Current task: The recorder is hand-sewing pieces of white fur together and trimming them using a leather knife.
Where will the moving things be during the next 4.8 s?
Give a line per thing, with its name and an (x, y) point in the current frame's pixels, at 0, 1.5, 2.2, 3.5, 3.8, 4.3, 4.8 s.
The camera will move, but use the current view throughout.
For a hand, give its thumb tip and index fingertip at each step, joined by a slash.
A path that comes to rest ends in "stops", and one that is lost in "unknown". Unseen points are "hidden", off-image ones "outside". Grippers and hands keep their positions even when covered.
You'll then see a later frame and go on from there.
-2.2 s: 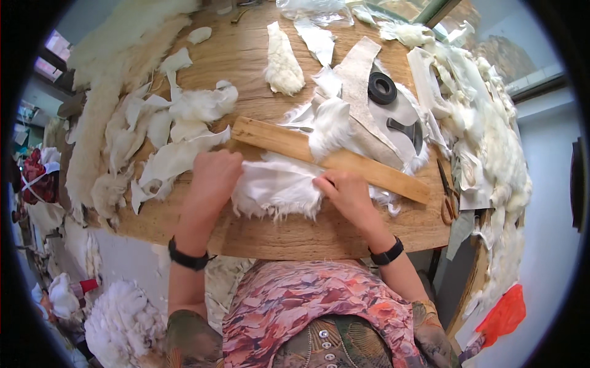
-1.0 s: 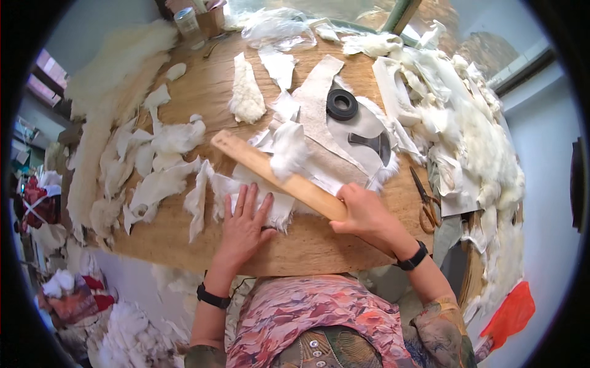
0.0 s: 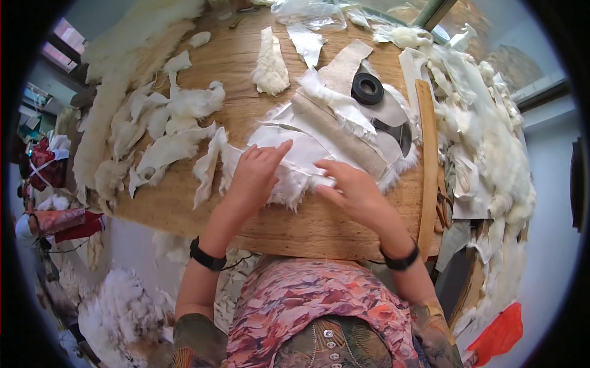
wide white fur piece: (269, 179) (272, 174) (258, 175) (260, 174) (267, 174) stops
sewing needle with thread: hidden hidden hidden (438, 91) (445, 112) (409, 172) (359, 182)
left hand: (275, 178)/(290, 147) (282, 212)/(284, 170) (272, 215)/(270, 172) (272, 210)/(265, 184) (303, 204)/(308, 184) (391, 206)/(392, 194) (340, 211)/(338, 212)
right hand: (323, 188)/(325, 167) (305, 175)/(310, 177) (446, 140)/(441, 138) (439, 98)/(436, 97) (454, 120)/(446, 114) (425, 180)/(416, 170) (379, 175)/(372, 173)

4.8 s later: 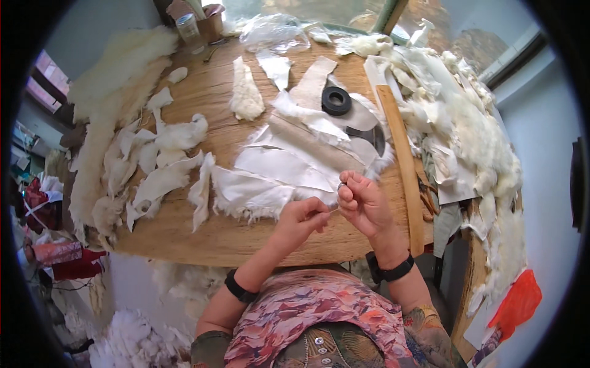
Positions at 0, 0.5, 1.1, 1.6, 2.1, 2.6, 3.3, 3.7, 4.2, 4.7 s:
sewing needle with thread: (339, 185) (271, 131) (267, 146) (265, 145) (263, 147) (264, 147) (264, 150) (266, 149) stops
left hand: (327, 215)/(326, 217) (257, 152)/(260, 143) (260, 160)/(261, 151) stops
right hand: (356, 175)/(350, 174) (283, 136)/(285, 135) (272, 159)/(275, 147) (273, 150)/(274, 142) (272, 140)/(271, 140) (273, 140)/(270, 140) (270, 146)/(271, 145) (270, 144)/(271, 144) stops

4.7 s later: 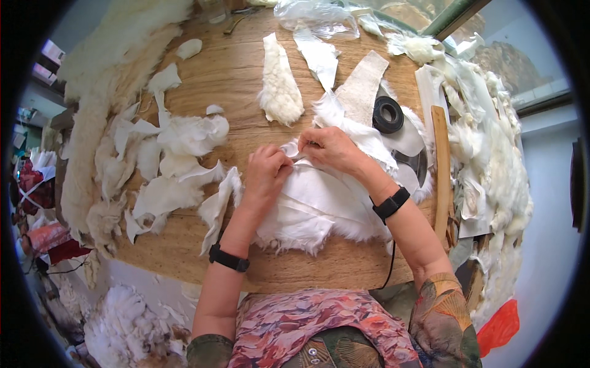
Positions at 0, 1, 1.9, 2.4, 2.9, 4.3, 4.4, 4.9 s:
right hand: (308, 152)/(305, 152) (307, 154)/(304, 152) (303, 169)/(287, 142) (303, 170)/(294, 161) (312, 147)/(312, 148) (300, 172)/(283, 137) (298, 173)/(278, 139) (294, 161)/(290, 156)

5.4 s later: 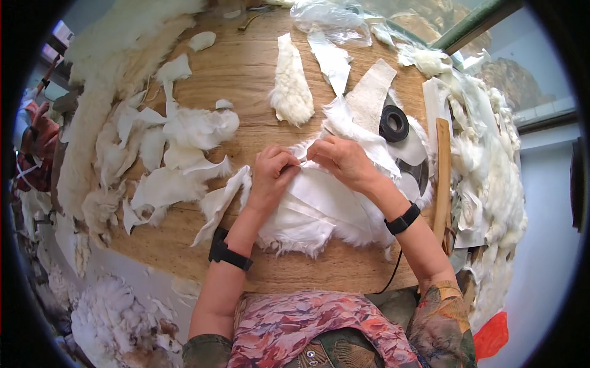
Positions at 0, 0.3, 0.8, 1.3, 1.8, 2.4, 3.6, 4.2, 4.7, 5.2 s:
left hand: (295, 170)/(295, 165) (296, 170)/(295, 165) (297, 170)/(296, 165) (297, 170)/(296, 164) (298, 170)/(296, 164) (301, 169)/(296, 163) (295, 165)/(295, 163) (310, 204)/(316, 200) (369, 302)/(378, 298) (348, 238)/(350, 237)
right hand: (316, 158)/(315, 156) (316, 160)/(317, 155) (312, 161)/(314, 158) (309, 171)/(312, 162) (303, 172)/(293, 146) (308, 171)/(307, 166) (354, 270)/(352, 268) (354, 288)/(355, 277) (373, 296)/(374, 281) (415, 293)/(414, 286)

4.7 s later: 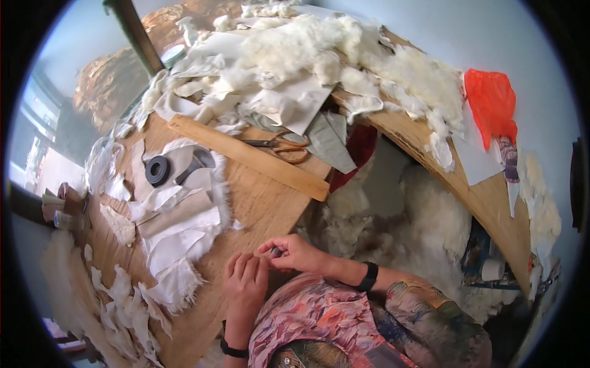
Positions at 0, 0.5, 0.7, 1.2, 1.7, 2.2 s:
sewing needle with thread: hidden hidden (349, 177) (359, 160) hidden hidden
left hand: (264, 269)/(264, 260) (210, 251)/(210, 249) (207, 244)/(206, 244) (220, 243)/(220, 241) (289, 242)/(290, 239) (252, 303)/(239, 295)
right hand: (267, 261)/(258, 250) (345, 195)/(342, 191) (345, 184)/(342, 174) (369, 172)/(364, 175) (306, 200)/(310, 207) (247, 287)/(247, 290)

